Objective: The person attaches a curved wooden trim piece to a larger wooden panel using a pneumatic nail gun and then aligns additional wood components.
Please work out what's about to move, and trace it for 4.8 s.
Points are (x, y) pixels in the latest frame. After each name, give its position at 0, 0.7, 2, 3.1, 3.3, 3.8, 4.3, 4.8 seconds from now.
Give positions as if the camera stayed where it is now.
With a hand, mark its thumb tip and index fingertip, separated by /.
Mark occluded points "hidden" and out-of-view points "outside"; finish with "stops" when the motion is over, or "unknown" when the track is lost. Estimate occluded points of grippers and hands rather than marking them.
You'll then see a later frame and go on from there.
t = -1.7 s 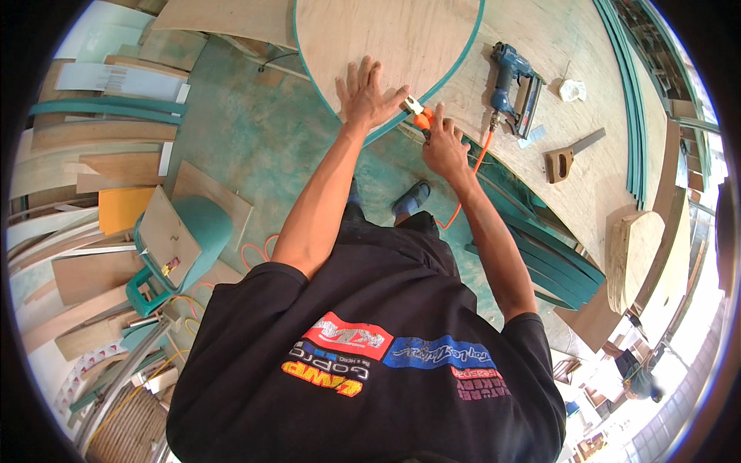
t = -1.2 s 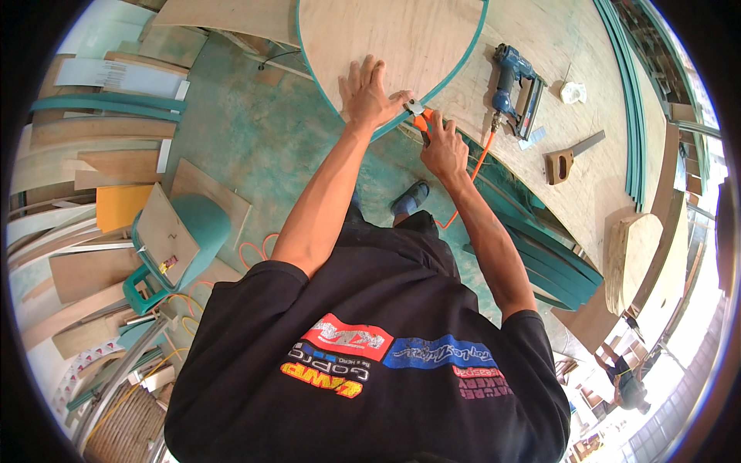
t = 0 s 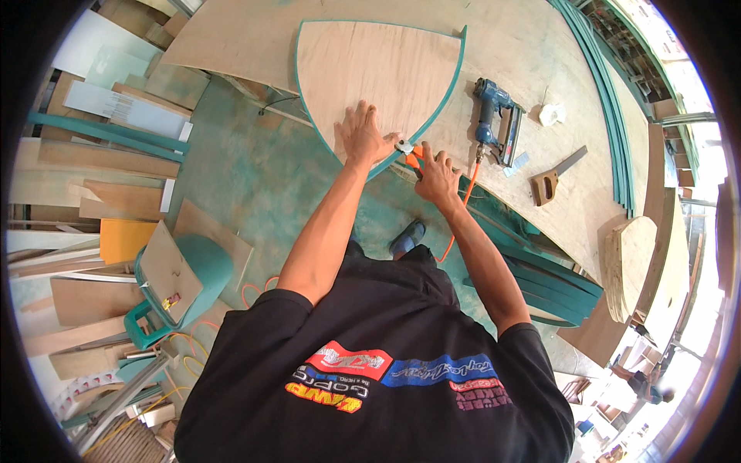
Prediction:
orange-handled pliers: (412, 155) (417, 151) (421, 165) (422, 160) (420, 164) (420, 169) (418, 171) (413, 165)
left hand: (399, 136)/(371, 105) (386, 129)/(370, 106) unknown
right hand: (425, 179)/(430, 143) (421, 173)/(420, 158) (432, 182)/(436, 148) (421, 179)/(430, 147) (421, 184)/(426, 153) (425, 189)/(423, 156) (427, 195)/(421, 154) (425, 190)/(415, 149)

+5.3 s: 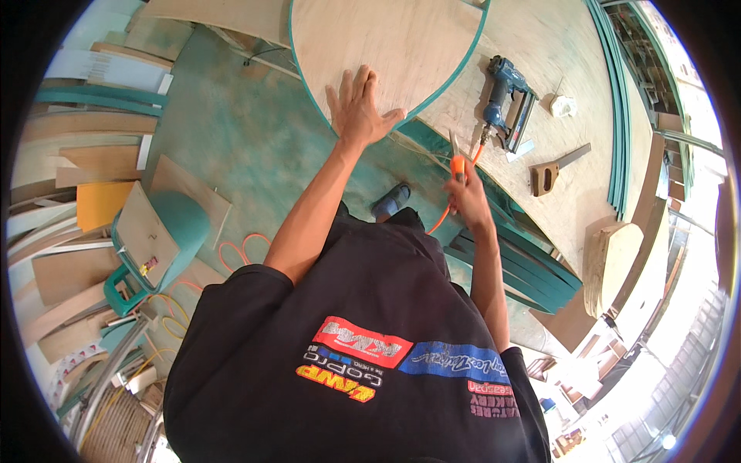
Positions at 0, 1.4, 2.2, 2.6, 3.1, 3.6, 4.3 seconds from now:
orange-handled pliers: (457, 162) (416, 161) (412, 159) (413, 153) stops
left hand: (403, 112)/(372, 72) (402, 129)/(390, 144) (406, 142)/(405, 157) (407, 137)/(410, 143) stops
right hand: (445, 185)/(451, 156) (406, 180)/(415, 162) (413, 143)/(406, 160) stops

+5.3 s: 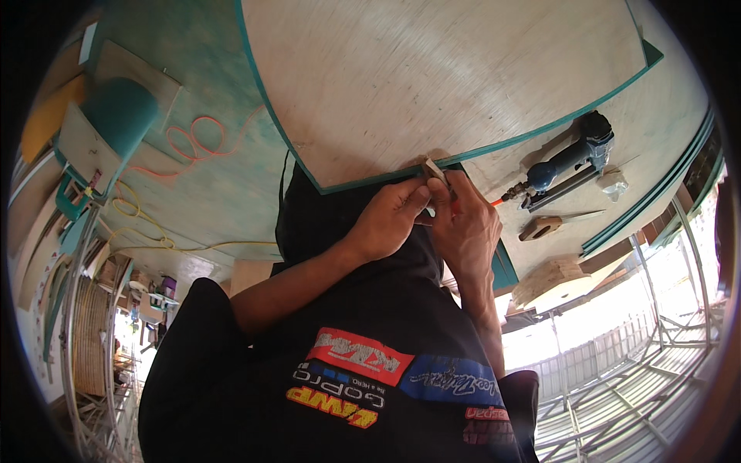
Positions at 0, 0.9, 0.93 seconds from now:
orange-handled pliers: (445, 189) (476, 168) (476, 167)
left hand: (430, 186)/(447, 189) (280, 138)/(285, 128) (269, 123)/(274, 110)
right hand: (437, 182)/(444, 186) (454, 166)/(464, 155) (453, 165)/(464, 154)

